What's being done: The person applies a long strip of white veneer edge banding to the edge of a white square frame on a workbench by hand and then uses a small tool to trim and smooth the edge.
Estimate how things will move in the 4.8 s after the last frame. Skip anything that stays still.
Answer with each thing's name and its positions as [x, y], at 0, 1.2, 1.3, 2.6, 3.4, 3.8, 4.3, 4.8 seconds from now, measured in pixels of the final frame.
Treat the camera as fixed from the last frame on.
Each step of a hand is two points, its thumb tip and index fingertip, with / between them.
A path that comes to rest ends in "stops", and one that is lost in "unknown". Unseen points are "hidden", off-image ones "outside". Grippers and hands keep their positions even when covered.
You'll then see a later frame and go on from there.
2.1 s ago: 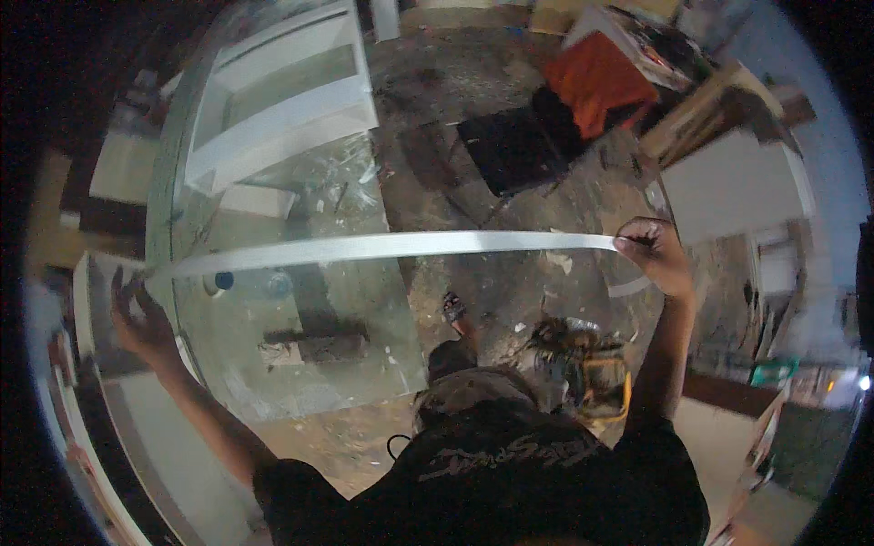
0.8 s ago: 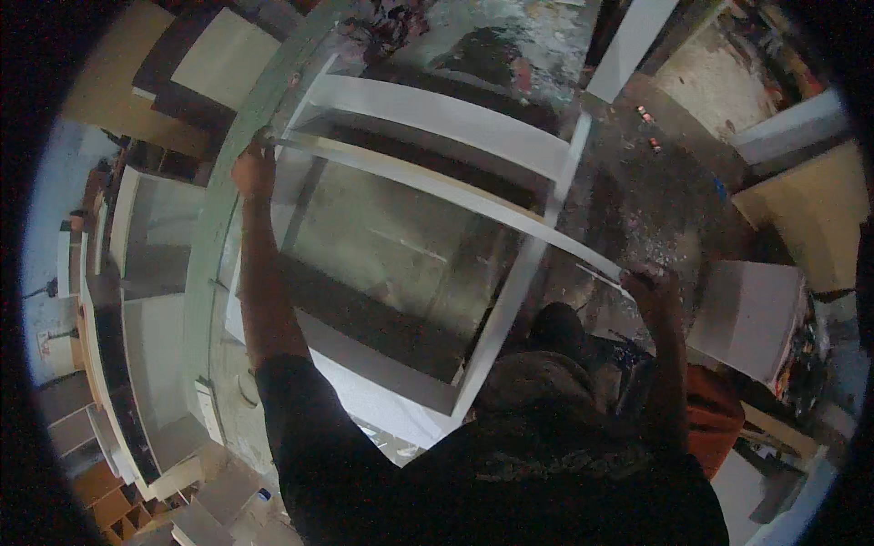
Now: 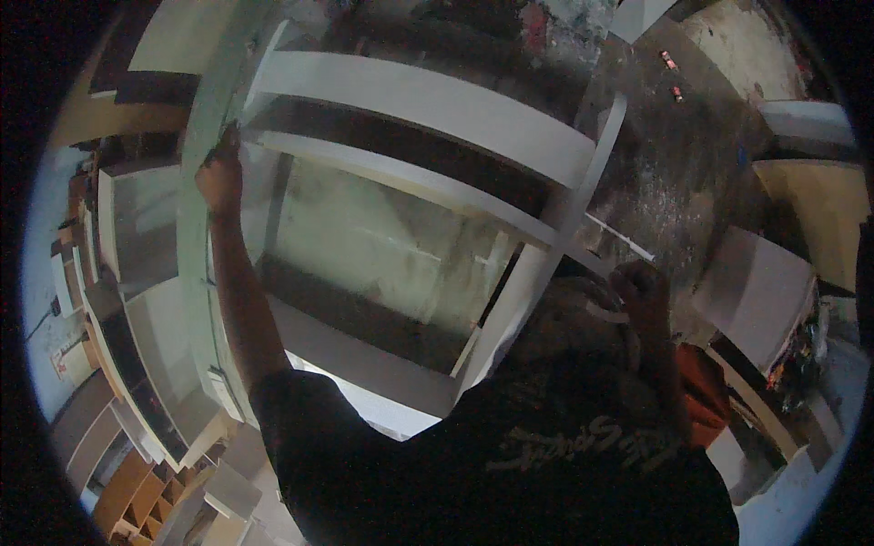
long white edge banding strip: [437, 183] [447, 198] [446, 199] [446, 195] [469, 210] [438, 200] [456, 208] [464, 210]
left hand: [232, 144]/[231, 125] [266, 142]/[245, 126] [275, 152]/[264, 128] [318, 158]/[318, 131] [449, 214]/[443, 183] [494, 231]/[506, 204] [508, 238]/[524, 209] [520, 235]/[532, 205]

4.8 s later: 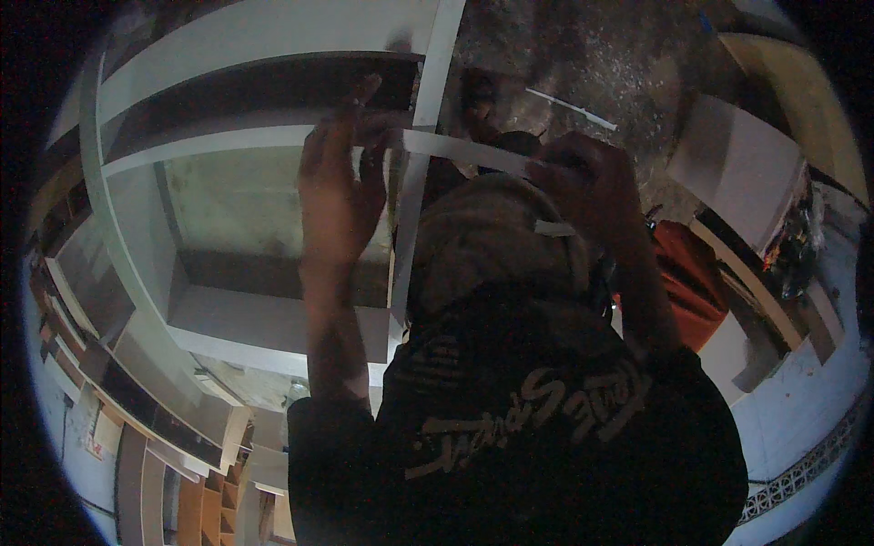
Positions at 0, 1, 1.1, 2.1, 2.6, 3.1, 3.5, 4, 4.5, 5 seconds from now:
long white edge banding strip: [289, 135] [285, 135] [283, 135] [236, 132] [205, 123] [256, 131] [237, 129] [220, 133] [231, 139] [215, 131]
left hand: [378, 135]/[372, 93] [373, 137]/[371, 114] [379, 139]/[376, 108] [157, 139]/[106, 151] [130, 144]/[119, 156] [116, 151]/[113, 162] [114, 152]/[112, 163] [83, 204]/[103, 182] [101, 169]/[105, 172] [114, 151]/[101, 159]
right hand: [537, 169]/[541, 159] [528, 164]/[534, 159] [527, 164]/[533, 158] [291, 127]/[299, 108] [204, 133]/[215, 116] [149, 150]/[157, 138] [129, 159]/[136, 147] [118, 161]/[120, 150] [115, 173]/[105, 149] [129, 176]/[109, 154]

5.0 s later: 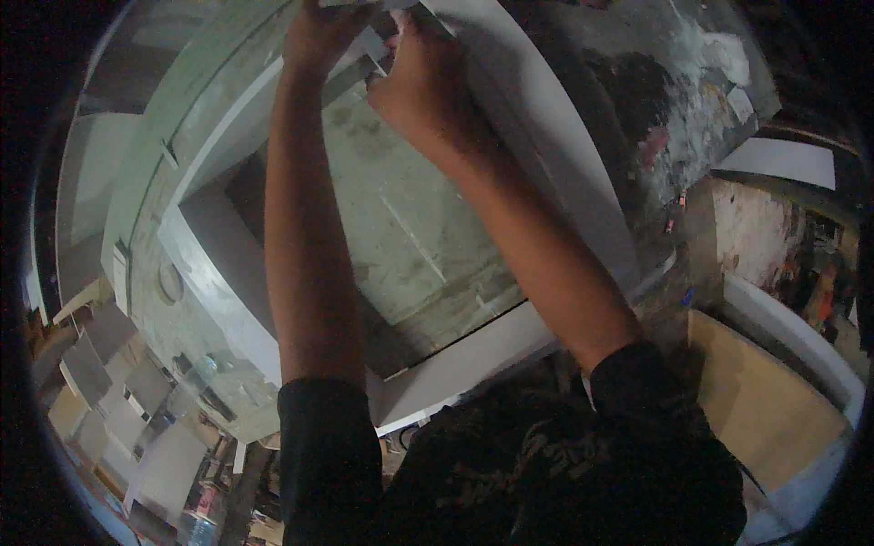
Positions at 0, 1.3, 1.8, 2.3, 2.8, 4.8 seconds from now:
long white edge banding strip: [444, 157] [472, 163] [447, 163] [454, 165] [452, 163] [456, 150]
left hand: [352, 11]/outside [280, 31]/[269, 27] outside [327, 7]/[301, 3] [324, 6]/[299, 5] unknown
right hand: [371, 77]/[387, 27] [389, 83]/[430, 30] [392, 79]/[436, 25] [396, 97]/[409, 46] [398, 94]/[414, 37] [471, 170]/[487, 114]

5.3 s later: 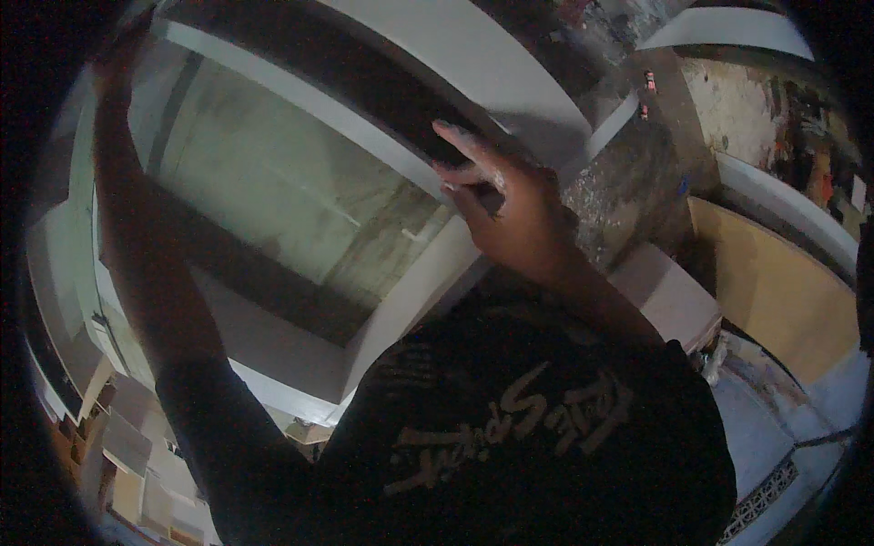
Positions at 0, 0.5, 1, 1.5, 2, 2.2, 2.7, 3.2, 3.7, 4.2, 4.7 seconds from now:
long white edge banding strip: [341, 120] [366, 141] [395, 152] [364, 139] [339, 120] [357, 102] [381, 112] [369, 135] [316, 121] stops
right hand: [456, 184]/[444, 127] [494, 240]/[490, 177] [503, 236]/[504, 186] [500, 240]/[511, 220] [479, 212]/[486, 200] [505, 205]/[509, 199] [510, 206]/[521, 187] [645, 115]/[649, 115] outside outside outside

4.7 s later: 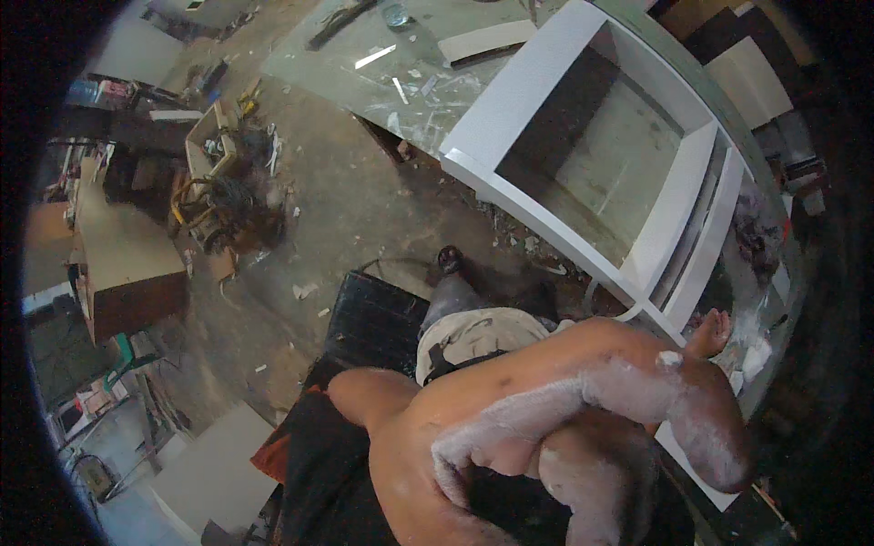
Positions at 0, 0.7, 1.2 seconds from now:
left hand: outside/[683, 271] [417, 90]/[398, 72] [271, 12]/outside
right hand: [714, 309]/[722, 310] [723, 275]/[730, 280] [726, 296]/[732, 299]

